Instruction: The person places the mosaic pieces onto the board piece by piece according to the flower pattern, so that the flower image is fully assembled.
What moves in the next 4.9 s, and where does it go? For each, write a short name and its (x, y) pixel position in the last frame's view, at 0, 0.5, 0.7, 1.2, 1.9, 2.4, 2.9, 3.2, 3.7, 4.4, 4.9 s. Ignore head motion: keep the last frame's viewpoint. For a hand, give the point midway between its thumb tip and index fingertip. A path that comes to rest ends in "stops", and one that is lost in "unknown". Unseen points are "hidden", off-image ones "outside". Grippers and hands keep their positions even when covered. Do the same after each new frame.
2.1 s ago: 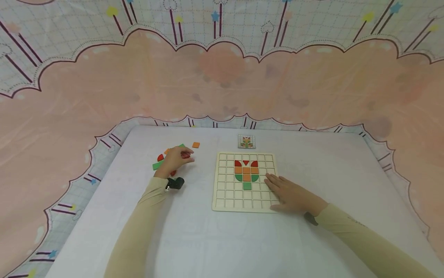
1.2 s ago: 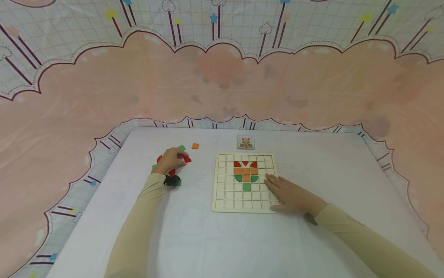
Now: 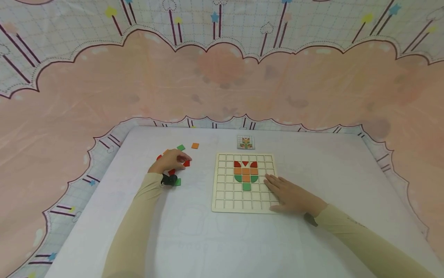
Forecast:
red quarter-circle tile: (187, 164) (187, 164) (188, 164) (194, 163) (193, 164) (215, 166) (248, 181) (254, 186) stops
left hand: (184, 164) (182, 165) (184, 166) (193, 163) (189, 164) (211, 167) (244, 182) (251, 186) (250, 187) (252, 189) (248, 186)

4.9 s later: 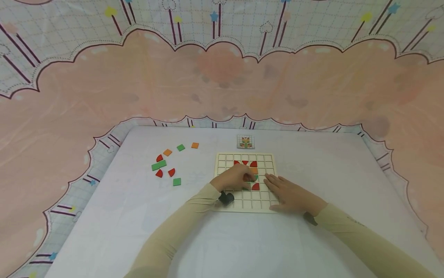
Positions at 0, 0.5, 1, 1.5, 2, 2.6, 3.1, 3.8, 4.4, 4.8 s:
red quarter-circle tile: (160, 158) (160, 158) (160, 158) (160, 158) (159, 158) (171, 159) (175, 160) (178, 161) stops
left hand: (248, 185) (212, 167) (170, 155) (153, 157) (157, 157) (170, 161) (174, 162) stops

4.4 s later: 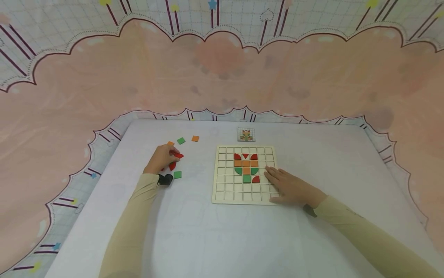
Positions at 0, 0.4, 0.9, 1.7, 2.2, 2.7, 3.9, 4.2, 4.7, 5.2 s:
red quarter-circle tile: (179, 156) (180, 156) (184, 158) (187, 158) (201, 158) (231, 175) (237, 179) stops
left hand: (175, 157) (174, 157) (178, 158) (182, 158) (197, 159) (226, 174) (232, 179) (232, 180) (226, 173) (190, 158)

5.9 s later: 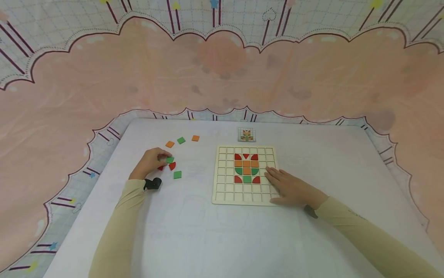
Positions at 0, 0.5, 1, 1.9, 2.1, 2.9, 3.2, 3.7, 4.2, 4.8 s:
green square tile: (170, 160) (171, 158) (190, 157) (226, 176) (227, 178) stops
green square tile: (178, 175) (178, 175) (178, 175) (178, 175) (178, 175) (178, 175) (178, 175) (178, 175) (177, 175) (188, 173)
left hand: (165, 160) (166, 159) (185, 158) (221, 176) (223, 178) (224, 180) (212, 172) (178, 169) (171, 175) (182, 173)

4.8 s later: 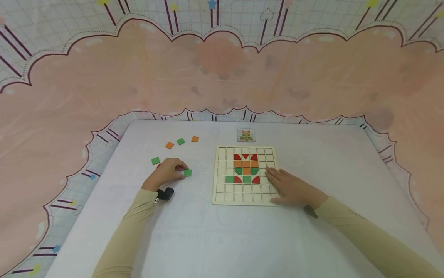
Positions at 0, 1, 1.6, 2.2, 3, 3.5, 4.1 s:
green square tile: (187, 173) (208, 170) (240, 172) (260, 178) (264, 180) stops
left hand: (182, 173) (203, 171) (235, 173) (254, 178) (258, 180) (258, 180) (221, 156)

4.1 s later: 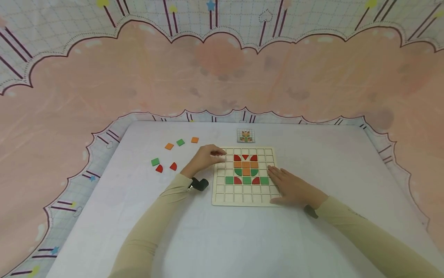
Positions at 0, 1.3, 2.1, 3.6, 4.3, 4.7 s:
green square tile: (180, 142) hidden (179, 142) (185, 142) (219, 163) (236, 181)
left hand: (221, 157) (191, 140) (178, 143) (180, 143) (214, 164) (231, 182)

